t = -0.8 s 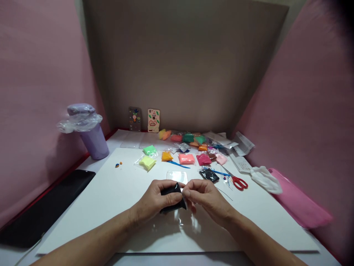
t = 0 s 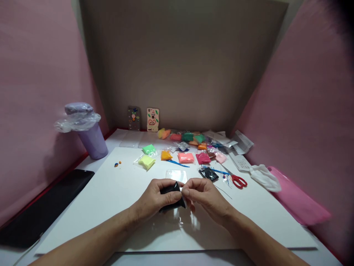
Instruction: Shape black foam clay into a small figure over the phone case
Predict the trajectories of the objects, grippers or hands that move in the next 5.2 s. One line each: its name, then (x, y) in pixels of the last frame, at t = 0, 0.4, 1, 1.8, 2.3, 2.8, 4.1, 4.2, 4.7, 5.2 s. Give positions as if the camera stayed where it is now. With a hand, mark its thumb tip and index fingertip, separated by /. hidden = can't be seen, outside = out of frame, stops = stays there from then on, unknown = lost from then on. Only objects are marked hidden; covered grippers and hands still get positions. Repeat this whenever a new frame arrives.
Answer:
left hand: (183, 193)/(186, 185) (183, 193)/(186, 186) (184, 195)/(187, 187) (184, 193)/(186, 187) (184, 192)/(186, 187) (184, 191)/(185, 188) (183, 191)/(184, 187) (183, 191)/(184, 187) (183, 194)/(178, 197) (181, 195)/(177, 198)

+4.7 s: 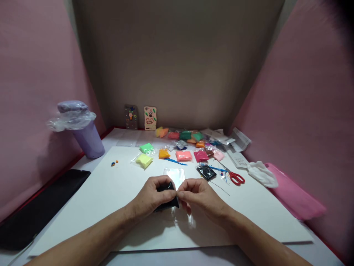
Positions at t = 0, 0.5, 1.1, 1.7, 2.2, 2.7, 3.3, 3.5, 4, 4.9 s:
small plastic bag of black foam clay: (168, 197) (167, 197) (167, 196) (167, 197) (167, 197) (167, 198) (167, 197) (167, 197) (172, 185) (176, 182)
left hand: (180, 192)/(175, 195) (178, 193)/(174, 196) (178, 193)/(174, 195) (178, 194)/(174, 195) (178, 193)/(174, 195) (177, 196)/(174, 196) (177, 193)/(175, 194) (177, 194)/(175, 195) (170, 183)/(169, 177) (174, 194)/(172, 202)
right hand: (178, 195)/(180, 199) (177, 195)/(178, 200) (176, 194)/(179, 200) (176, 194)/(180, 200) (176, 193)/(180, 200) (176, 196)/(179, 201) (176, 196)/(179, 201) (176, 196)/(179, 201) (183, 188)/(186, 192) (184, 197)/(181, 202)

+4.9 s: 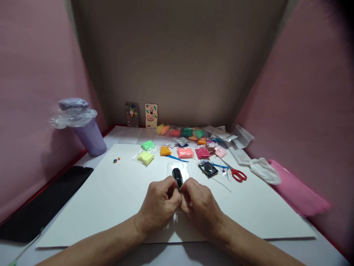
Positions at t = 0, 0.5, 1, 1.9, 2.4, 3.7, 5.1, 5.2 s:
small plastic bag of black foam clay: (177, 178) (175, 177) (176, 176) (179, 178) (180, 177) (179, 184) (181, 188) (181, 188)
left hand: (176, 190)/(173, 198) (175, 188)/(173, 196) (177, 191)/(175, 199) (172, 188)/(166, 196) (173, 190)/(169, 195) (171, 182)/(173, 186) (176, 181)/(174, 188) (174, 180)/(173, 188)
right hand: (185, 193)/(183, 198) (185, 190)/(182, 194) (184, 191)/(185, 200) (193, 183)/(191, 191) (192, 187)/(190, 193) (182, 187)/(178, 174) (184, 191)/(183, 193) (182, 194)/(183, 194)

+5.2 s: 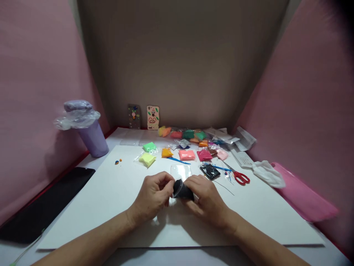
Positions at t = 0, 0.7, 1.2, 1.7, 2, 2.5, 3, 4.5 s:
small plastic bag of black foam clay: (183, 190) (183, 200) (187, 191) (189, 189) (185, 191) (185, 188) (189, 189) (189, 187)
left hand: (176, 182)/(175, 190) (172, 187)/(176, 194) (174, 181)/(179, 179) (186, 203)/(185, 177) (180, 197)/(185, 182) (178, 193)/(185, 180) (184, 195)/(184, 177) (179, 183)/(177, 176)
right hand: (184, 196)/(185, 196) (178, 219)/(184, 206) (182, 194)/(185, 199) (186, 193)/(186, 196) (180, 206)/(180, 197) (182, 196)/(180, 197) (182, 191)/(185, 199) (181, 197)/(182, 186)

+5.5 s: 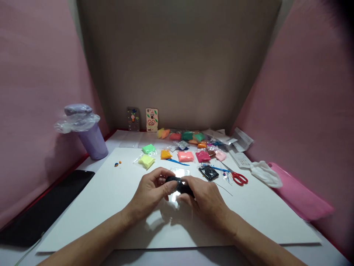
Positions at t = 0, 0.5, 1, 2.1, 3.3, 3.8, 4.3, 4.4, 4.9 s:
small plastic bag of black foam clay: (185, 188) (181, 187) (184, 187) (184, 186) (189, 186) (190, 194) (190, 200) (190, 200) (190, 192)
left hand: (178, 182)/(176, 180) (177, 176)/(171, 178) (183, 192)/(181, 180) (178, 186)/(179, 176) (179, 190)/(178, 177) (175, 192)/(177, 184) (173, 191)/(177, 185) (174, 192)/(176, 185) (178, 188)/(178, 182)
right hand: (179, 192)/(182, 188) (179, 191)/(181, 187) (188, 189)/(188, 197) (185, 186)/(187, 194) (183, 186)/(184, 192) (187, 175)/(186, 193) (181, 186)/(181, 202) (182, 185)/(181, 201) (180, 194)/(187, 201)

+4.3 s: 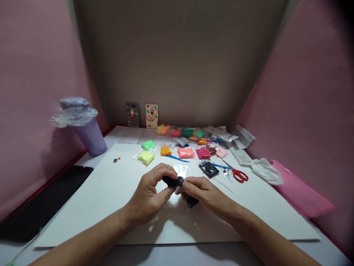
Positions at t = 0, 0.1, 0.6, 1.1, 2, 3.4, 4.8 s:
small plastic bag of black foam clay: (190, 197) (191, 197) (190, 188) (193, 186) (191, 190) (184, 201) (180, 203)
lump of black foam clay: (170, 181) (170, 181) (169, 180) (167, 180) (161, 194) stops
left hand: (174, 187)/(177, 182) (174, 189)/(177, 182) (179, 185)/(178, 179) (177, 183)/(175, 180) (177, 180)/(173, 177) (180, 185)/(179, 192) (179, 189)/(175, 198)
right hand: (182, 183)/(181, 199) (183, 182)/(182, 198) (181, 191)/(187, 197) (184, 183)/(186, 190) (186, 175)/(187, 186) (187, 179)/(188, 188) (184, 186)/(187, 195)

